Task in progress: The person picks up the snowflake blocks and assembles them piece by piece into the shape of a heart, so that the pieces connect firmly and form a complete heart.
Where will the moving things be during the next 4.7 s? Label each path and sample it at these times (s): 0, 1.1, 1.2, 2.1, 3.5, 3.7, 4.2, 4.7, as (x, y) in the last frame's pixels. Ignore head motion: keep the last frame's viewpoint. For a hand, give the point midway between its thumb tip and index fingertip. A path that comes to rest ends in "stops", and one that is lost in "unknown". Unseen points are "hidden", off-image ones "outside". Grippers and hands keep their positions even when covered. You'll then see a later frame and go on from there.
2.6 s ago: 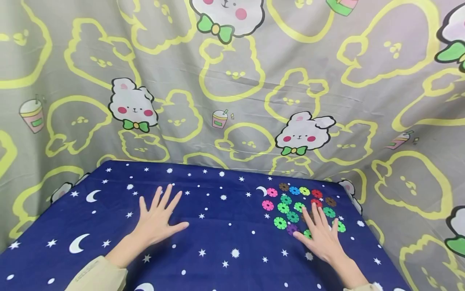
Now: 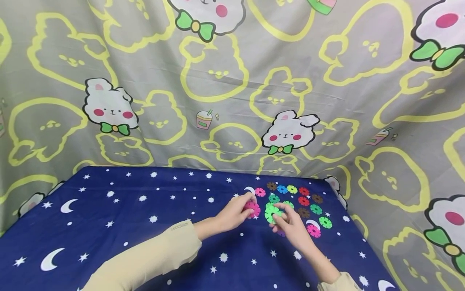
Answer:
pink snowflake block: (252, 209) (247, 214) (247, 214) (246, 203) (239, 209) (242, 211) stops
light green snowflake block: (272, 213) (261, 216) (258, 216) (252, 214) (242, 221) stops
purple snowflake block: (281, 232) hidden hidden hidden (272, 213) (265, 212) (255, 214) (256, 214)
left hand: (255, 209) (253, 217) (252, 217) (249, 204) (241, 206) (244, 208) (246, 211) (250, 211)
right hand: (273, 211) (259, 212) (257, 211) (262, 208) (273, 211) (266, 211) (257, 212) (258, 212)

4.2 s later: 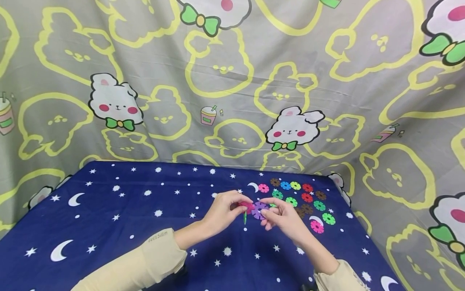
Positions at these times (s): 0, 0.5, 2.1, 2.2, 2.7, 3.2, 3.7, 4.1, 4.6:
pink snowflake block: (246, 206) (249, 205) (249, 211) (247, 212) (244, 214) (243, 214) (240, 209) (242, 211) (244, 217)
light green snowflake block: (245, 217) (247, 217) (258, 202) (257, 203) (255, 206) (254, 205) (251, 204) (252, 206) (254, 209)
purple snowflake block: (259, 210) (260, 210) (249, 201) (247, 202) (240, 205) hidden hidden hidden hidden
light green snowflake block: (303, 231) (303, 231) (303, 231) (303, 231) (297, 225) (292, 220) (288, 215) (274, 207) (270, 205)
right hand: (261, 208) (262, 208) (263, 205) (262, 208) (273, 206) unknown

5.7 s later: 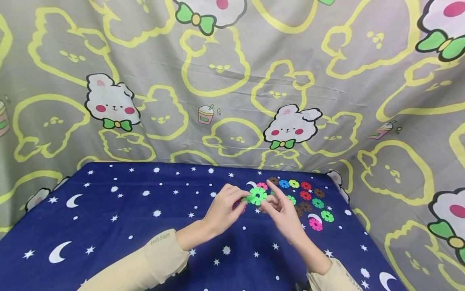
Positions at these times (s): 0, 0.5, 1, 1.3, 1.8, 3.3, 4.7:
pink snowflake block: hidden (251, 225) (246, 227) (234, 223) (231, 219) (241, 222) (242, 219)
light green snowflake block: (247, 199) (254, 214) (249, 219) (238, 213) (235, 211) (243, 214) (244, 213)
light green snowflake block: (258, 196) (258, 202) (252, 207) (244, 203) (241, 201) (247, 203) (247, 202)
pink snowflake block: (315, 224) (315, 224) (315, 224) (315, 224) hidden (263, 206) (260, 208)
right hand: (264, 193) (264, 200) (262, 204) (290, 204) unknown

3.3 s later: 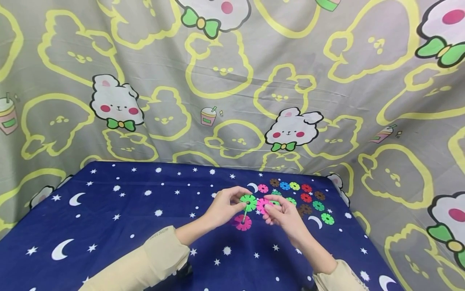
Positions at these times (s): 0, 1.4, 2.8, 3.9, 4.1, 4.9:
pink snowflake block: (243, 222) (244, 219) (242, 232) (235, 227) (233, 226) (232, 229)
light green snowflake block: (245, 214) (245, 213) (242, 224) (233, 224) stops
purple snowflake block: hidden hidden (232, 236) (225, 230) (223, 229) (220, 231)
light green snowflake block: (248, 203) (249, 203) (243, 207) (237, 209) stops
pink snowflake block: (265, 206) (262, 207) (256, 209) (248, 211) stops
dark green snowflake block: hidden hidden hidden (284, 214) (281, 212) (262, 212)
left hand: (249, 201) (251, 202) (258, 208) (254, 215) stops
right hand: (265, 203) (262, 204) (260, 211) (283, 217) (281, 216) (261, 209)

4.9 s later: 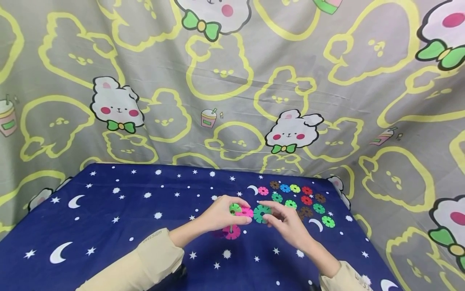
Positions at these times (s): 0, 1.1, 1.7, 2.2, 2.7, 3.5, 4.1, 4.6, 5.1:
purple snowflake block: (220, 234) (221, 236) (228, 238) (224, 242) (221, 240) (222, 240) (223, 239) (225, 236) (225, 233)
dark green snowflake block: (262, 214) (258, 213) (260, 206) (256, 210) (251, 206) (251, 204) (251, 204) (253, 206) (254, 206)
brown snowflake block: (299, 215) (299, 215) (299, 215) (299, 215) (299, 218) (298, 221) (277, 210) (267, 210) (263, 212)
left hand: (252, 216) (254, 217) (253, 203) (256, 205) (252, 202) (251, 200) (251, 200) (254, 202) (254, 202)
right hand: (262, 211) (257, 210) (263, 206) (260, 209) (287, 203) (298, 224) (277, 210) (266, 207) (264, 208)

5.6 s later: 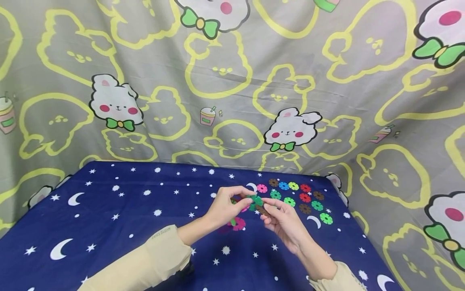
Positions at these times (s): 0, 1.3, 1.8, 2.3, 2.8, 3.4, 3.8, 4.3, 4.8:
pink snowflake block: (237, 224) (247, 234) (238, 232) (234, 233) (236, 233) (234, 235) (236, 236) (238, 240) (242, 236)
light green snowflake block: (233, 221) (236, 231) (229, 229) (225, 230) (227, 231) (225, 232) (226, 232) (229, 236) (232, 232)
purple snowflake block: (226, 229) (239, 244) (231, 242) (226, 242) (227, 243) (225, 244) (226, 245) (229, 250) (234, 246)
light green snowflake block: hidden (226, 227) (219, 226) hidden hidden (215, 227) (217, 228) stops
dark green snowflake block: (255, 202) (243, 205) (236, 204) (233, 204) (235, 206) (233, 204) (236, 206) (239, 209) (236, 205)
brown snowflake block: (262, 208) (255, 207) (248, 205) (245, 206) (247, 208) (245, 206) (248, 207) (250, 212) (248, 207)
light green snowflake block: (326, 218) (326, 218) (326, 218) (324, 218) (324, 224) (296, 209) (274, 208) (262, 212) (260, 204)
left hand: (255, 199) (260, 209) (253, 209) (250, 211) (252, 212) (250, 212) (252, 213) (256, 217) (254, 210)
right hand: (262, 203) (259, 210) (297, 199) (325, 219) (325, 226) (298, 210) (275, 207) (262, 211) (258, 203)

